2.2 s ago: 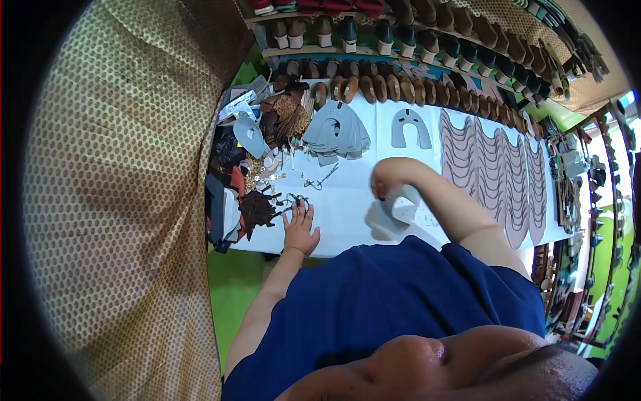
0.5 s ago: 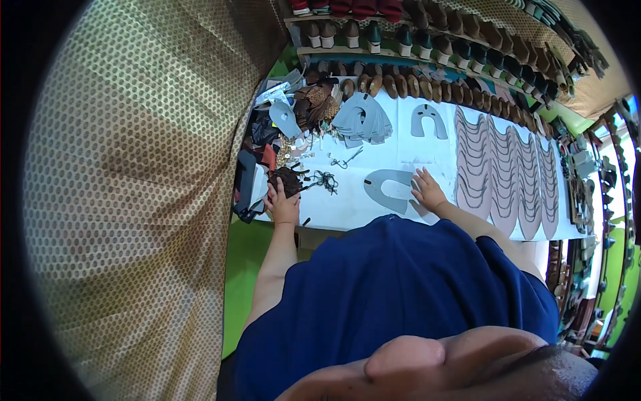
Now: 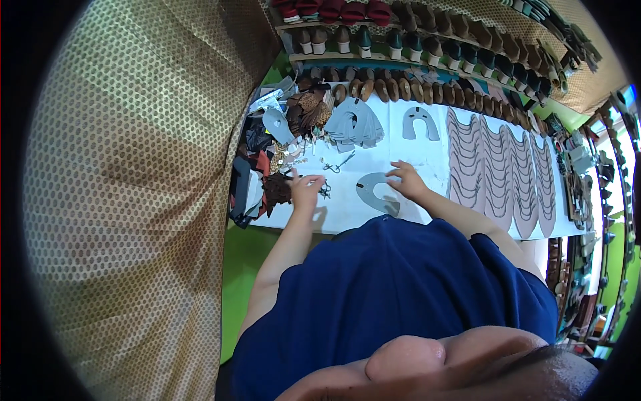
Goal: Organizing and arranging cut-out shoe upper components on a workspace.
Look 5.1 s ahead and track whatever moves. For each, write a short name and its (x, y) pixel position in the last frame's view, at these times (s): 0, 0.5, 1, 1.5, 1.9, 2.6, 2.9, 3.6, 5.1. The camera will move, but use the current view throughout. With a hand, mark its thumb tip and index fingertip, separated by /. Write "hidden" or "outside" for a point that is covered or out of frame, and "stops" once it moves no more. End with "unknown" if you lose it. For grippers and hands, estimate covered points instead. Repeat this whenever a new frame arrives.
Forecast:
small dark tab: (324, 180) (368, 175) (373, 186) hidden hidden hidden hidden hidden hidden
left hand: (321, 181)/(320, 177) (364, 176)/(366, 173) (365, 209)/(354, 186) unknown
right hand: (389, 184)/(389, 178) (370, 176)/(371, 177) (375, 186)/(376, 184) (371, 186)/(364, 170) (378, 190)/(370, 181) (379, 196)/(371, 187) (380, 200)/(370, 188) (378, 195)/(379, 188) (378, 194)/(379, 188)

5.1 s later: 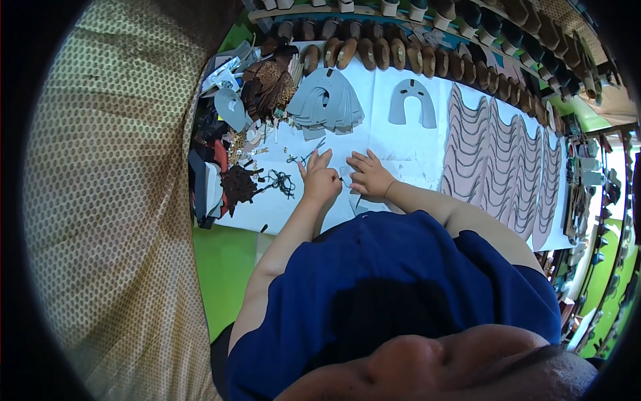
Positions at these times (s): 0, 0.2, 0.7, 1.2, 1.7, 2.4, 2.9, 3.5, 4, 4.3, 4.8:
grey U-shaped shoe upper: (351, 188) (351, 189) (348, 190) (344, 193) (337, 186) (337, 186) (337, 186) (338, 185) (342, 183) stops
small dark tab: hidden hidden hidden hidden hidden hidden hidden (317, 179) (349, 184) (338, 186) (342, 187)
left hand: (336, 181)/(336, 182) (336, 181)/(335, 182) (337, 184)/(337, 169) (341, 200)/(342, 174) (258, 183)/(254, 178) (257, 180)/(258, 174) (262, 171)/(263, 165) (311, 182)/(311, 177) (327, 189)/(326, 182) (336, 184)/(328, 178) (334, 181)/(329, 175)
right hand: (352, 188)/(355, 179) (354, 189)/(352, 176) (354, 184)/(345, 170) (352, 184)/(348, 170) (354, 180)/(352, 160) (359, 171)/(361, 153) (359, 171)/(363, 152) (345, 177)/(345, 159) (349, 186)/(348, 180) (341, 191)/(339, 189) (342, 196)/(341, 193)

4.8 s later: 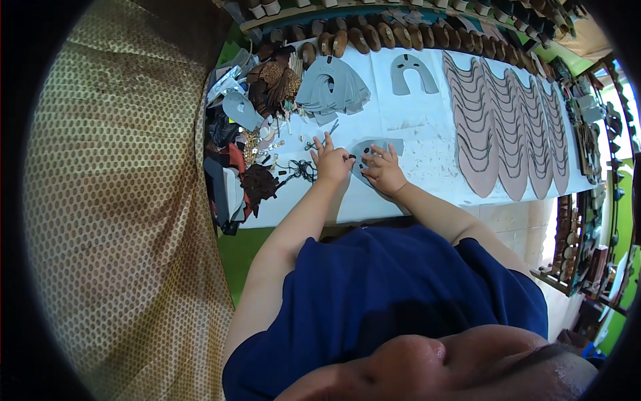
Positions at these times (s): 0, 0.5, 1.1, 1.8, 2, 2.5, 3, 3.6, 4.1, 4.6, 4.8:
left hand: (353, 163)/(347, 159) (357, 165)/(351, 163) (355, 165)/(348, 164) (356, 172)/(354, 170) (349, 165)/(351, 163) (360, 170)/(359, 164) (356, 164)/(357, 162) (357, 170)/(357, 167) (353, 163)/(353, 163) (355, 167)/(348, 155) (354, 163)/(345, 139)
right hand: (365, 176)/(363, 173) (364, 180)/(363, 168) (362, 181)/(361, 172) (368, 179)/(366, 171) (367, 179)/(365, 171) (374, 176)/(371, 167) (374, 176)/(372, 169) (372, 176)/(372, 170) (373, 177)/(372, 170) (375, 170)/(373, 148) (375, 171)/(371, 152)

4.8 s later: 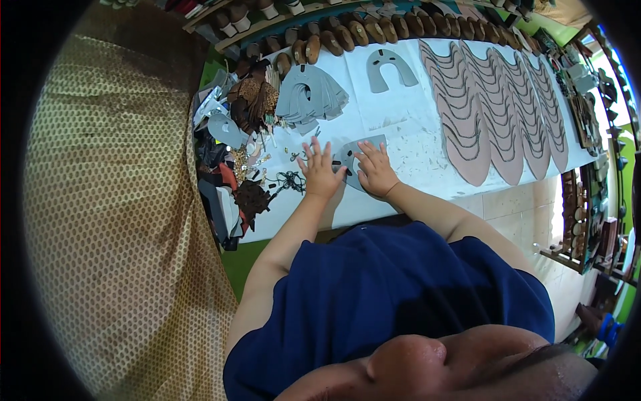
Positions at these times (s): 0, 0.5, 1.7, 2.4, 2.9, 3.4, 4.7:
grey U-shaped shoe upper: (348, 163) (355, 162) (347, 166) (366, 160) (388, 91) (383, 66) (381, 60)
small dark tab: (350, 152) hidden hidden hidden (378, 96) (377, 67) (375, 64)
small dark tab: (349, 172) hidden hidden hidden (399, 95) hidden (389, 59)
left hand: (341, 167)/(329, 145) (355, 179)/(351, 154) (314, 223)/(293, 193) unknown
right hand: (362, 172)/(356, 154) (361, 168)/(360, 151) (349, 182)/(341, 155) (357, 140)/(353, 137) (389, 82)/(383, 80) (383, 59)/(380, 58) (312, 88)/(310, 84)

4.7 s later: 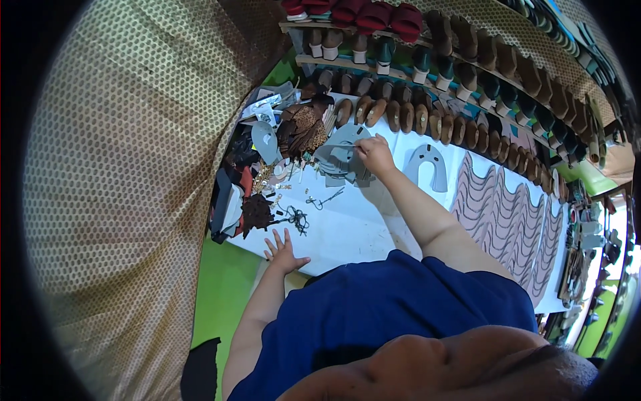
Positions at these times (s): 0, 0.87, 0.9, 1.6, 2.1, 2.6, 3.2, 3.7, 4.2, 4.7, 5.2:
grey U-shaped shoe upper: (350, 143) (365, 207) (366, 208) (361, 210) (355, 216) (352, 215) (352, 215) (348, 220) stops
small dark tab: hidden hidden hidden hidden hidden hidden (267, 226) (340, 236) (358, 219) (353, 212) (357, 210)
right hand: (357, 151)/(357, 146) (349, 212)/(345, 200) (347, 215)/(343, 201) (351, 224)/(355, 217) (349, 237)/(350, 211) (359, 230)/(360, 213) (374, 236)/(375, 225) (345, 237)/(344, 226) (362, 218)/(363, 215) (355, 211)/(355, 206) (363, 225)/(357, 214)

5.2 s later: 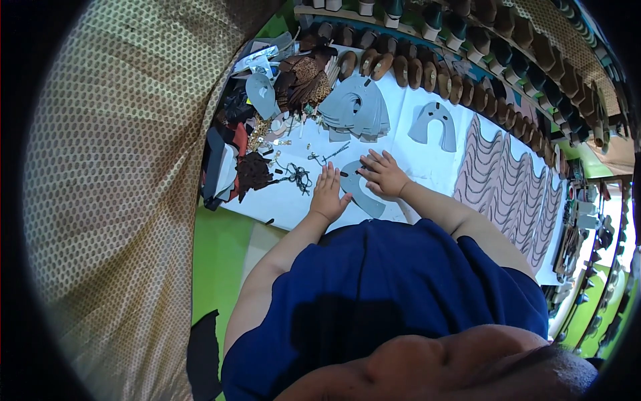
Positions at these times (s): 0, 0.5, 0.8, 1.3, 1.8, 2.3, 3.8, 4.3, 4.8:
grey U-shaped shoe upper: (352, 181) (355, 182) (357, 186) (365, 179) (364, 179) (364, 178) (352, 179) stops
left hand: (350, 194)/(337, 168) (349, 179)/(341, 179) (356, 174)/(351, 173) stops
right hand: (369, 183)/(361, 171) (369, 187)/(360, 174) (365, 188)/(356, 171) (368, 189)/(364, 173) (366, 188)/(366, 172) (366, 186)/(365, 164) (369, 174)/(370, 154) (371, 171)/(372, 152) (376, 164)/(382, 148)

